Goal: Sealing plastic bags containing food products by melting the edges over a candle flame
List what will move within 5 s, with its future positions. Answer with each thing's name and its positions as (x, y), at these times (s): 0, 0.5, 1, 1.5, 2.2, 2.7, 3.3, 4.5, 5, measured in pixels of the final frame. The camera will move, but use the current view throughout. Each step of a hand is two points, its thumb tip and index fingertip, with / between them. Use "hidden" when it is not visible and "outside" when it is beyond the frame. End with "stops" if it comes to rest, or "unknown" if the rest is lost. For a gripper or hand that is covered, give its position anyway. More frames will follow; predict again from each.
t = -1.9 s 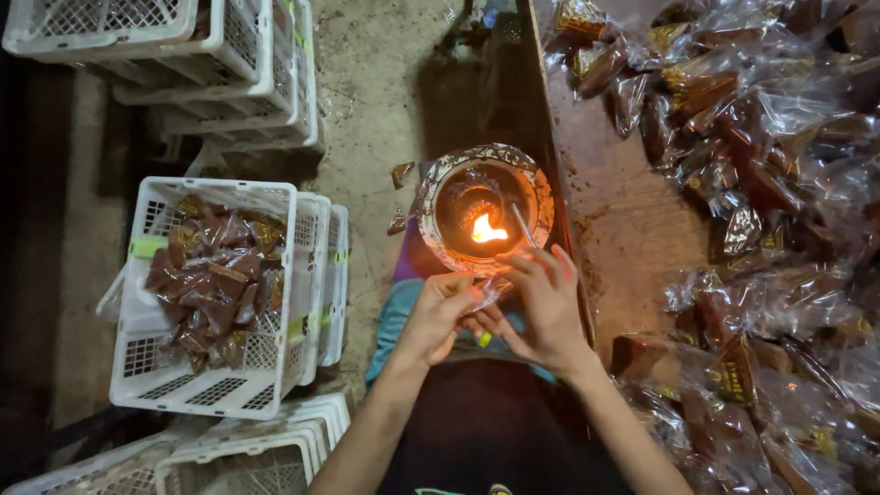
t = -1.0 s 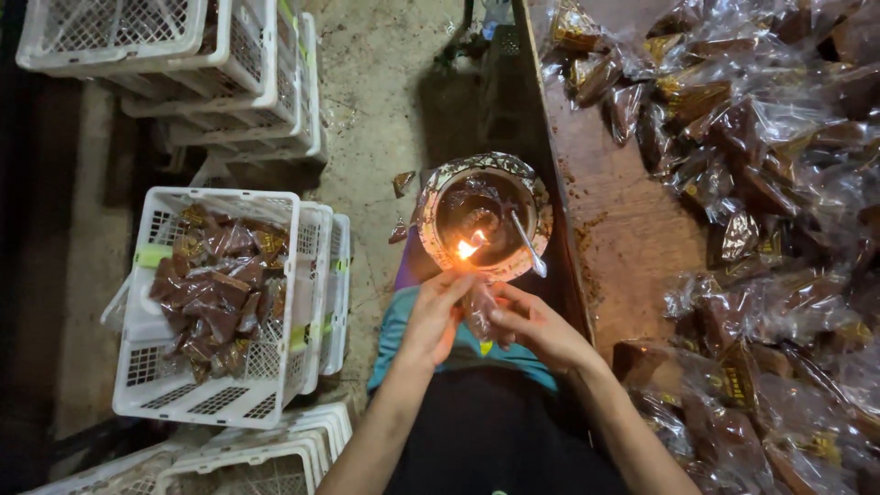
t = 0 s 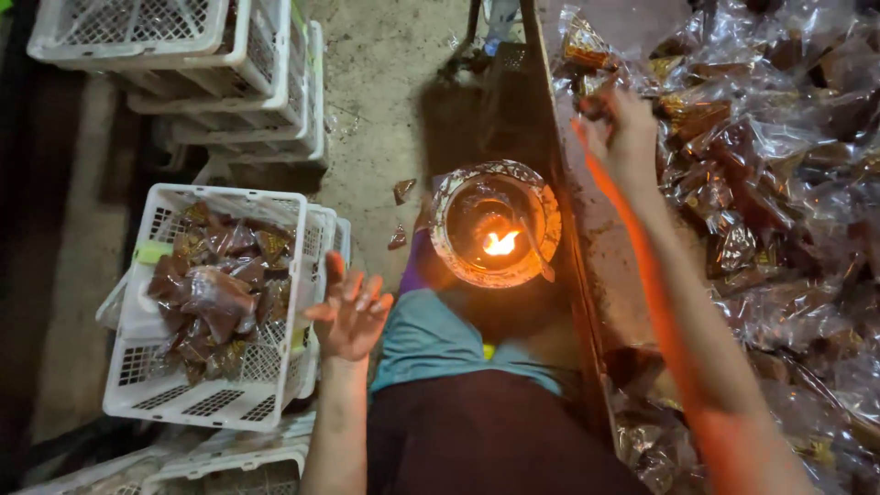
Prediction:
brown food wedge in clear plastic bag: hidden hidden hidden (632, 246) (507, 306) (517, 296) (502, 304) (498, 319) (208, 309)
brown food wedge in clear plastic bag: (586, 45) (580, 51) (613, 192) (637, 192) stops
left hand: (304, 313)/(330, 255) (394, 292)/(421, 271) (433, 273)/(448, 270) (493, 286)/(494, 273) (496, 310)/(490, 306) (491, 298)/(482, 320) (445, 277)/(427, 293) (503, 321)/(508, 300) (319, 332)/(363, 261)
right hand: (572, 122)/(584, 102) (568, 102)/(563, 41) (620, 230)/(629, 201) (681, 222)/(658, 199) (502, 315)/(515, 286) (523, 295)/(538, 297) (490, 320)/(497, 308) (500, 326)/(506, 295) (620, 278)/(625, 252)

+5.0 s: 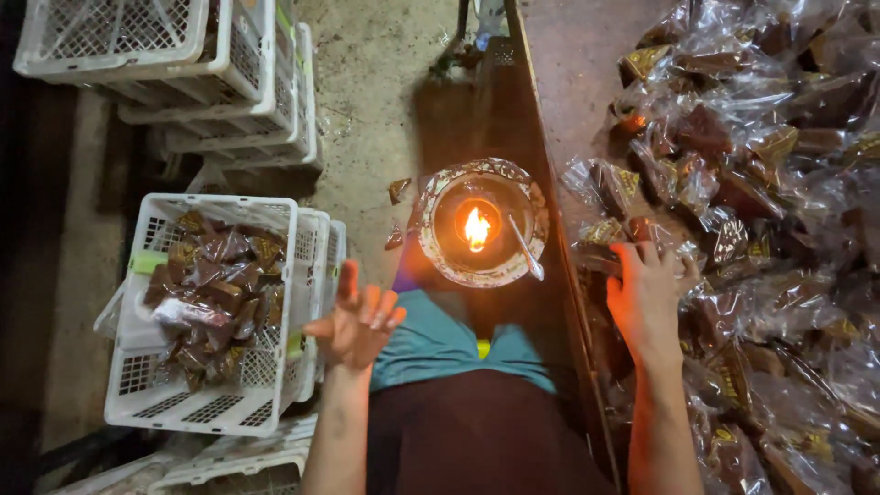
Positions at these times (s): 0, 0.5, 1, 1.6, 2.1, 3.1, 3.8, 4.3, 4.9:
brown food wedge in clear plastic bag: (605, 258) (527, 292) (500, 301) (509, 299) (484, 307) (487, 314) (319, 294) hidden hidden
brown food wedge in clear plastic bag: (642, 232) (642, 232) (642, 232) (642, 232) (642, 232) (642, 232) (642, 232) (575, 278) (503, 292)
left hand: (308, 333)/(351, 262) (526, 335)/(512, 270) (477, 307)/(470, 297) (471, 296)/(468, 321) (460, 285)/(447, 296) (469, 297)/(467, 285) (362, 320)/(377, 259) (509, 331)/(490, 267) (478, 285)/(458, 286)
right hand: (611, 276)/(615, 249) (530, 302)/(554, 256) (516, 303)/(524, 306) (523, 290)/(536, 295) (485, 323)/(491, 297) (502, 314)/(497, 284) (615, 258)/(655, 231) (599, 270)/(597, 285) (505, 305)/(512, 301)

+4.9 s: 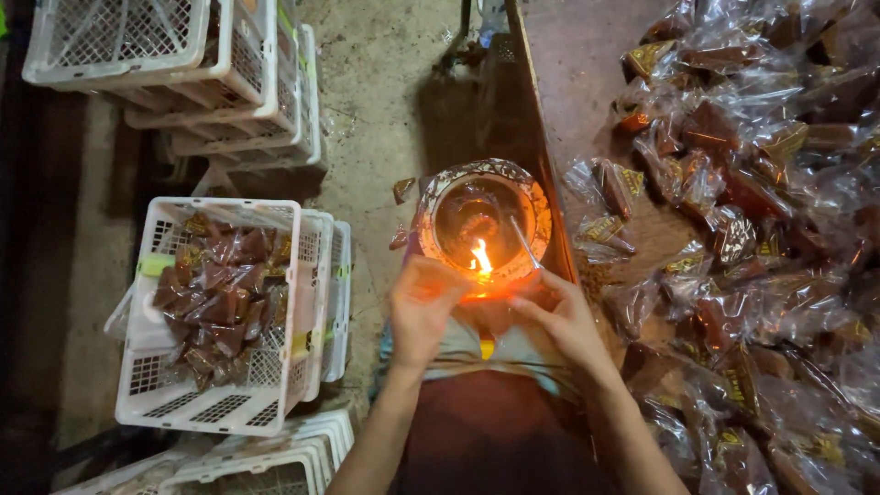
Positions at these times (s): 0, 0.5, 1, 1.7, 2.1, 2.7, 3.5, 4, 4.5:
brown food wedge in clear plastic bag: (498, 293) (512, 283) (507, 297) (505, 291) (479, 313) (494, 312) (391, 315) (216, 285) hidden
brown food wedge in clear plastic bag: (604, 238) (604, 238) (604, 238) (604, 238) (604, 238) (604, 238) (604, 238) (603, 241) (533, 282)
left hand: (475, 284)/(455, 286) (480, 303)/(484, 288) (502, 320)/(473, 337) (429, 268)/(414, 291) (469, 282)/(466, 282) (493, 301)/(504, 293) (385, 312)/(408, 267) (435, 293)/(426, 318) (517, 315)/(505, 289)
right hand: (503, 304)/(510, 300) (514, 299)/(526, 291) (523, 295)/(534, 282) (519, 275)/(499, 295) (496, 316)/(484, 299) (501, 311)/(511, 283) (615, 262)/(626, 215) (620, 247)/(627, 239) (528, 295)/(531, 262)

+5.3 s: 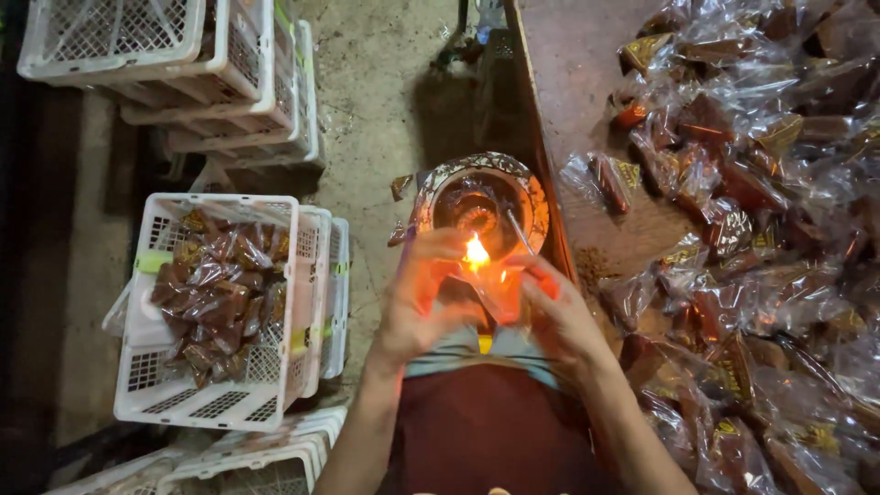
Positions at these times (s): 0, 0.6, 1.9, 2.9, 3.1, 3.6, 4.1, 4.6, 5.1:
brown food wedge in clear plastic bag: (495, 289) (494, 294) (482, 298) (483, 293) (496, 293) (484, 308) (488, 293) (474, 325) hidden
left hand: (477, 307)/(461, 263) (488, 300)/(471, 307) (476, 318)/(473, 312) (425, 273)/(407, 292) (385, 262)/(372, 281) (460, 276)/(459, 274) (478, 298)/(463, 280) (486, 302)/(485, 304) (310, 317)/(330, 246)
right hand: (514, 281)/(504, 253) (486, 315)/(491, 312) (504, 297)/(512, 303) (474, 310)/(486, 288) (490, 295)/(489, 289) (495, 290)/(480, 294) (506, 293)/(510, 258) (480, 329)/(484, 301) (598, 219)/(619, 185)

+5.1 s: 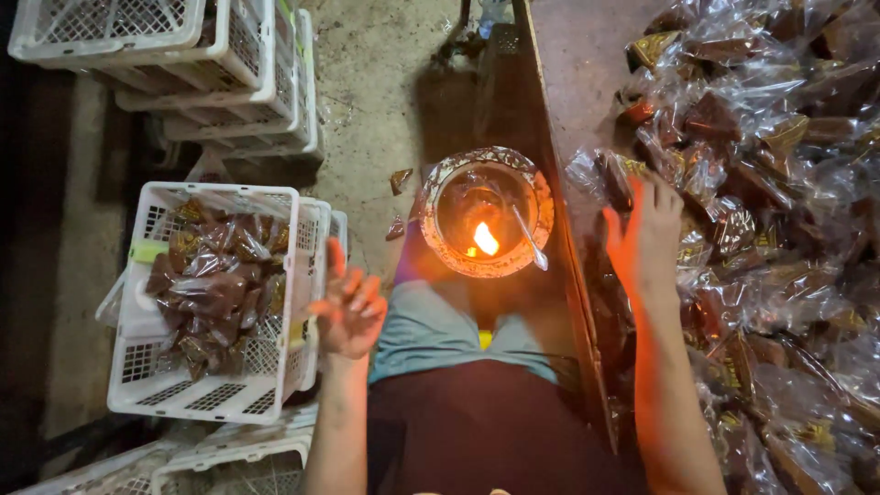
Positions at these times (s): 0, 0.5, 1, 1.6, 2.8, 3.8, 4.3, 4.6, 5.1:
brown food wedge in clear plastic bag: (620, 177) (637, 185) (510, 280) (515, 273) (499, 284) (508, 300) (512, 296) (505, 306) (502, 307)
left hand: (312, 309)/(333, 237) (432, 280)/(452, 258) (482, 283)/(456, 258) (476, 283)/(473, 282) (424, 263)/(409, 283) (488, 292)/(485, 276) (502, 302)/(492, 286) (511, 310)/(491, 294) (496, 299)/(501, 295)
right hand: (603, 215)/(625, 180) (675, 190)/(654, 189) (510, 302)/(517, 268) (522, 281)/(533, 282) (511, 271)/(498, 279) (517, 286)/(514, 298) (523, 282)/(536, 253) (502, 306)/(512, 277) (504, 307)/(512, 279)

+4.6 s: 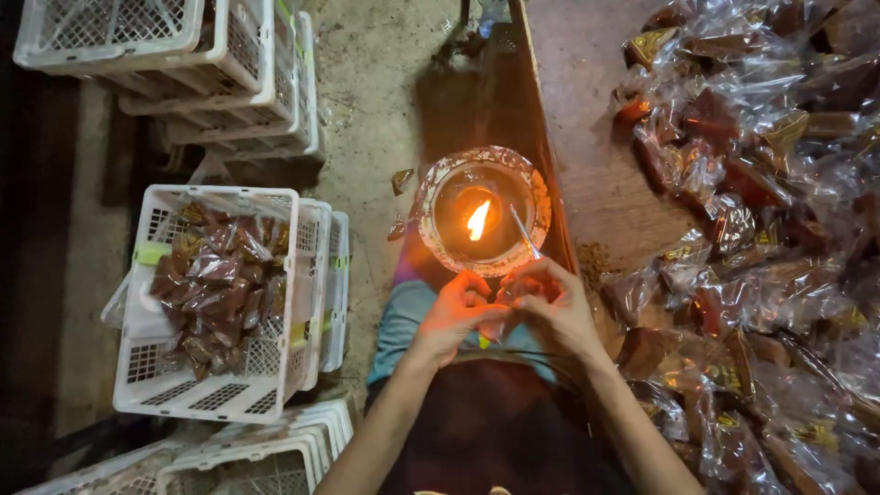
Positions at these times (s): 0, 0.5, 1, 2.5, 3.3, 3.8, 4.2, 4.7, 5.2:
brown food wedge in clear plastic bag: (500, 305) (497, 306) (221, 255) stops
brown food wedge in clear plastic bag: (714, 311) (714, 311) (713, 299) (538, 293) (525, 309) (515, 289) (509, 281) (503, 293) (501, 292)
left hand: (509, 308)/(488, 292) (492, 298)/(498, 294) (333, 291)/(340, 246) (511, 297)/(508, 285) (503, 301)/(509, 304) (423, 261)/(420, 240) (461, 270)/(446, 254) (493, 290)/(477, 292) (476, 306)/(479, 299)
right hand: (499, 305)/(509, 276) (500, 306)/(508, 277) (674, 302)/(715, 265) (544, 321)/(555, 241) (590, 294)/(507, 262) (516, 303)/(526, 267) (519, 298)/(531, 254) (492, 325)/(511, 259) (498, 310)/(511, 285)

